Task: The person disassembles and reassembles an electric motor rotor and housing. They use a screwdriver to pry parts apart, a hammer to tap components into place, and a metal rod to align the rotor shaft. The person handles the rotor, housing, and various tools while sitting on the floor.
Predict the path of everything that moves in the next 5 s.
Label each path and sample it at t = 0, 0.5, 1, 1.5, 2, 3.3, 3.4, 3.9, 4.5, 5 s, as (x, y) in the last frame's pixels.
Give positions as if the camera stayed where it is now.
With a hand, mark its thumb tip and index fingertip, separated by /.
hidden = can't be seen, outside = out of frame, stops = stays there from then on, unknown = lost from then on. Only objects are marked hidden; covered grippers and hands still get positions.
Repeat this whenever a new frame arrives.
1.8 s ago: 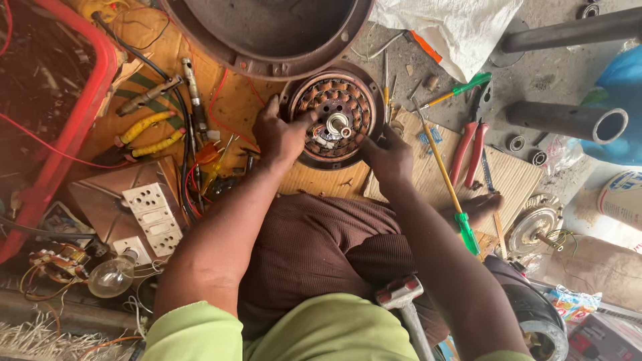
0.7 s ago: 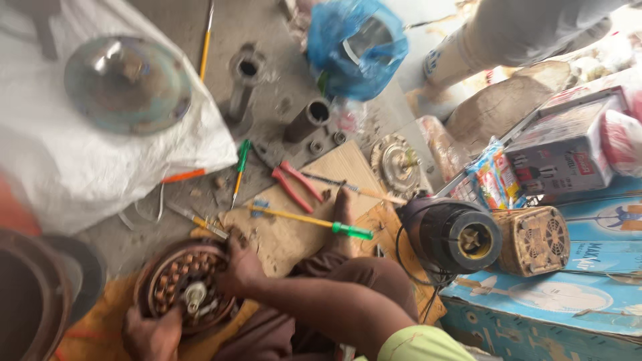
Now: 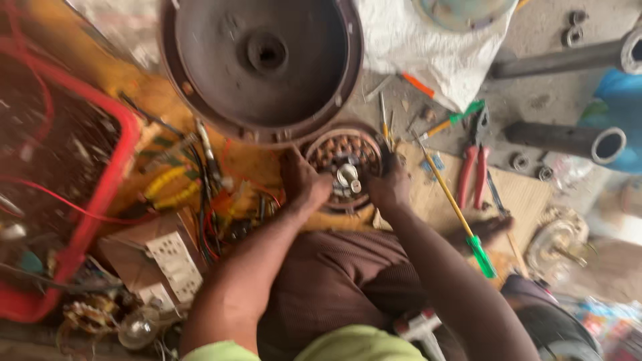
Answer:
round brown motor housing cover: (264, 52) (264, 52) (264, 52) (264, 52) (264, 52) (347, 113) (447, 154) (409, 183) (350, 162) (342, 161)
left hand: (330, 172)/(295, 140) (326, 175)/(286, 141) (327, 149)/(289, 127) (333, 202)/(283, 132) (327, 197)/(285, 134) (307, 137)/(303, 124) (405, 192)/(386, 185) (369, 234)/(351, 167) (322, 182)/(310, 165) (306, 180)/(301, 174)
right hand: (355, 162)/(377, 144) (353, 160)/(375, 134) (357, 154)/(382, 130) (395, 131)/(370, 142) (384, 146)/(371, 149) (471, 231)/(509, 175) (498, 264)/(584, 186) (500, 195)/(462, 162) (398, 146)/(388, 136) (381, 136)/(379, 123)

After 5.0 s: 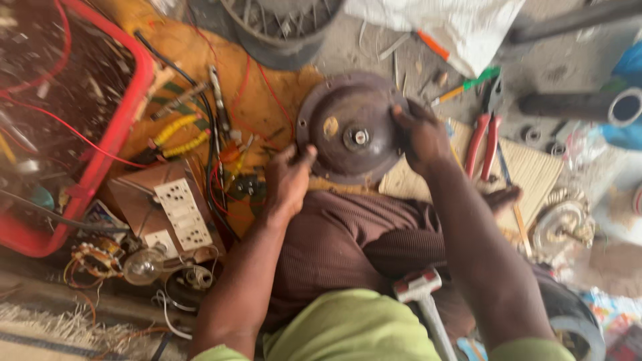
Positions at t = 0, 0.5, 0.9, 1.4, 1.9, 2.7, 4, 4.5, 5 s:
round brown motor housing cover: (352, 128) (348, 128) (349, 127) (348, 131) (347, 132) (355, 155) (356, 170) (348, 139) (346, 128)
hammer with metal handle: (427, 308) (427, 308) (427, 308) (427, 308) (427, 308) (427, 308) (427, 308) (467, 163) (441, 192)
left hand: (315, 145)/(310, 141) (304, 138)/(302, 132) (305, 132)/(298, 140) (304, 135)/(296, 136) (303, 137)/(294, 130) (318, 99)/(313, 128) (321, 118)/(314, 134) (332, 141)/(331, 106) (360, 159)/(339, 110)
right hand: (394, 100)/(393, 90) (389, 108)/(391, 95) (389, 104)/(391, 91) (392, 111)/(392, 101) (391, 110)/(395, 99) (417, 97)/(393, 119) (406, 111)/(395, 134) (425, 186)/(409, 174) (427, 189)/(426, 170)

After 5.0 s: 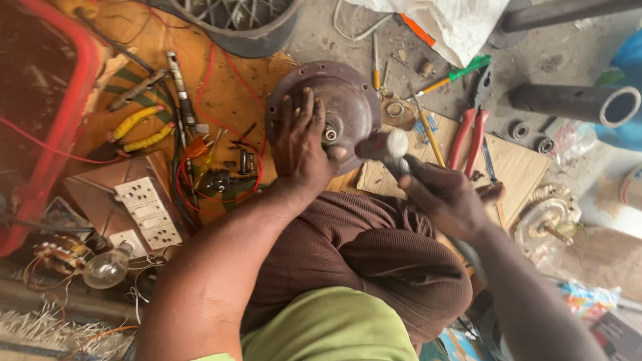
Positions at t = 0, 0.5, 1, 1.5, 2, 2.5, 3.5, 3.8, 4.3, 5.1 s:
hammer with metal handle: (421, 191) (389, 150) (393, 147) (377, 147) (375, 143) (380, 138) (369, 143) (367, 146) (382, 128) (384, 145)
left hand: (341, 151)/(318, 99) (339, 150)/(311, 98) (345, 144)/(314, 92) (343, 144)/(316, 95) (336, 147)/(315, 98) (334, 145)/(318, 97) (333, 148)/(320, 99) (334, 144)/(318, 97) (339, 141)/(319, 91) (341, 136)/(325, 86)
right hand: (408, 186)/(409, 164) (374, 160)/(382, 130) (378, 159)/(387, 129) (369, 152)/(376, 137) (368, 157)/(375, 140) (370, 148)/(376, 121) (367, 156)/(372, 134) (368, 151)/(373, 125) (373, 145)/(372, 116) (388, 159)/(394, 134)

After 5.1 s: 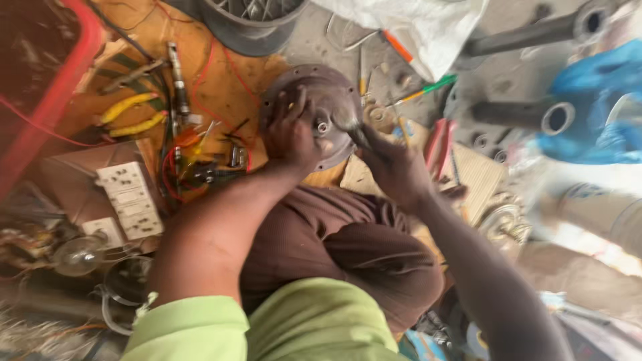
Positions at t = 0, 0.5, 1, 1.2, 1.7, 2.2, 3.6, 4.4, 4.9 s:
motor body with copper windings and shaft: (322, 127) (324, 127) (360, 150) (365, 157) (364, 157) (365, 157) (366, 158) (325, 132) (324, 137)
round brown motor housing cover: (315, 114) (319, 120) (349, 114) (351, 117) (351, 116) (355, 117) (356, 117) (319, 123) (321, 128)
hammer with metal handle: (366, 145) (361, 183) (356, 177) (356, 177) (356, 177) (356, 177) (356, 177) (378, 197) (413, 209)
left hand: (326, 137)/(314, 90) (314, 101)/(272, 85) (353, 123)/(320, 100) (355, 129)/(324, 105) (357, 131)/(325, 107) (360, 133)/(326, 108) (361, 132)/(330, 105) (308, 102)/(281, 96) (327, 159)/(313, 87)
right hand: (368, 161)/(373, 139) (358, 170)/(372, 160) (371, 172)/(386, 162) (397, 161)/(390, 169) (376, 164)/(385, 166) (380, 172)/(397, 158) (390, 161)/(395, 162) (367, 201)/(385, 188) (403, 183)/(395, 188)

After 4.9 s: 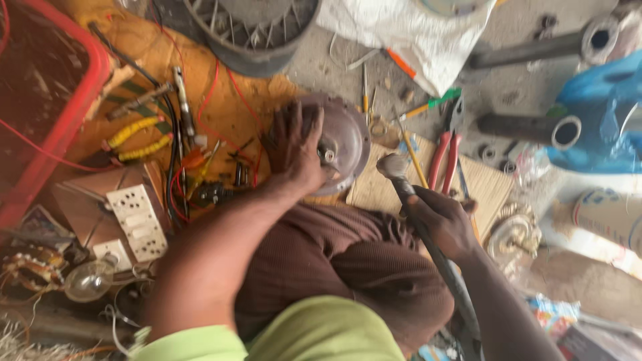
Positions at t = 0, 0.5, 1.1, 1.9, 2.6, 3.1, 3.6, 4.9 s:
motor body with copper windings and shaft: (329, 155) (329, 155) (329, 155) hidden hidden (334, 149) (334, 158) (354, 159)
hammer with metal handle: (421, 226) (383, 174) (376, 163) (421, 230) (417, 218) (400, 197) (393, 174) (391, 207)
left hand: (332, 174)/(318, 103) (337, 182)/(317, 114) (339, 154)/(320, 89) (376, 160)/(362, 170) (377, 173)/(369, 171) (353, 156)/(282, 127) (343, 185)/(319, 116) (339, 141)/(312, 121)
right hand: (410, 198)/(402, 202) (375, 179)/(371, 172) (375, 171)/(375, 152) (387, 169)/(397, 152) (389, 177)/(393, 174) (388, 197)/(396, 180) (383, 179)/(386, 175) (374, 188)/(387, 172)

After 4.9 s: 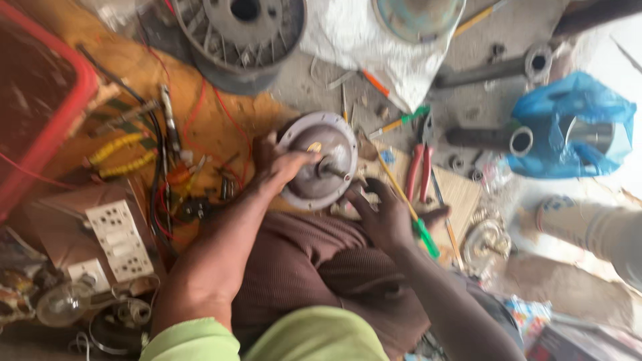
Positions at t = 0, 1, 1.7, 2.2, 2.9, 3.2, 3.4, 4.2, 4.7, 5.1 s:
motor body with copper windings and shaft: (335, 170) (363, 208) (353, 205) (312, 177) (311, 173) stops
round brown motor housing cover: (318, 160) (351, 168) (344, 168) (304, 170) (303, 176) (301, 170) (300, 162) stops
short green-handled yellow screwdriver: (400, 122) (400, 122) (400, 122) (400, 122) (420, 130) (420, 174) (401, 192) (348, 208) (330, 197) (320, 207)
left hand: (321, 154)/(294, 137) (364, 189)/(332, 162) (350, 187)/(323, 155) (298, 166)/(261, 141) (318, 207)/(299, 157) (318, 204)/(293, 149) (321, 182)/(275, 143) (315, 186)/(284, 133) (311, 197)/(291, 135) (321, 187)/(283, 133)
right hand: (355, 198)/(367, 183) (378, 209)/(364, 212) (352, 231)/(349, 221) (370, 151)/(367, 150) (404, 121)/(418, 116) (413, 168)/(415, 159) (419, 198)/(411, 187) (354, 215)/(347, 202) (332, 203)/(324, 194) (324, 208)/(315, 205)

